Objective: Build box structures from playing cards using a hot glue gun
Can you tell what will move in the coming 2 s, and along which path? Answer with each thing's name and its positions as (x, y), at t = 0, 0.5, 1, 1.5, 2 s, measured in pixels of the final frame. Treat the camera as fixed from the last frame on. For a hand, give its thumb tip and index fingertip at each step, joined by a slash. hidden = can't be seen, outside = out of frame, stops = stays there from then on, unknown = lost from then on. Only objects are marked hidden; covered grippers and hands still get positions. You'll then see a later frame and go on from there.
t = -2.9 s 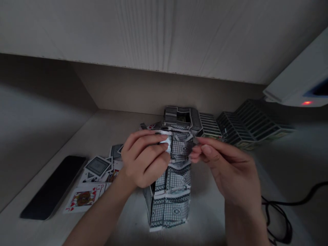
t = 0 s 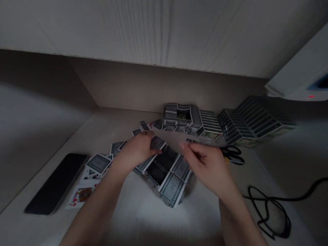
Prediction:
open box made of playing cards: (163, 167) (158, 158) (162, 149) stops
left hand: (159, 150)/(155, 136) (152, 149)/(140, 138) (153, 169)/(147, 156) (158, 177)/(162, 166) (162, 171)/(169, 160)
right hand: (181, 149)/(189, 166) (166, 170)/(162, 173) (163, 164)/(164, 164) (167, 163)/(166, 160) (214, 159)/(210, 157)

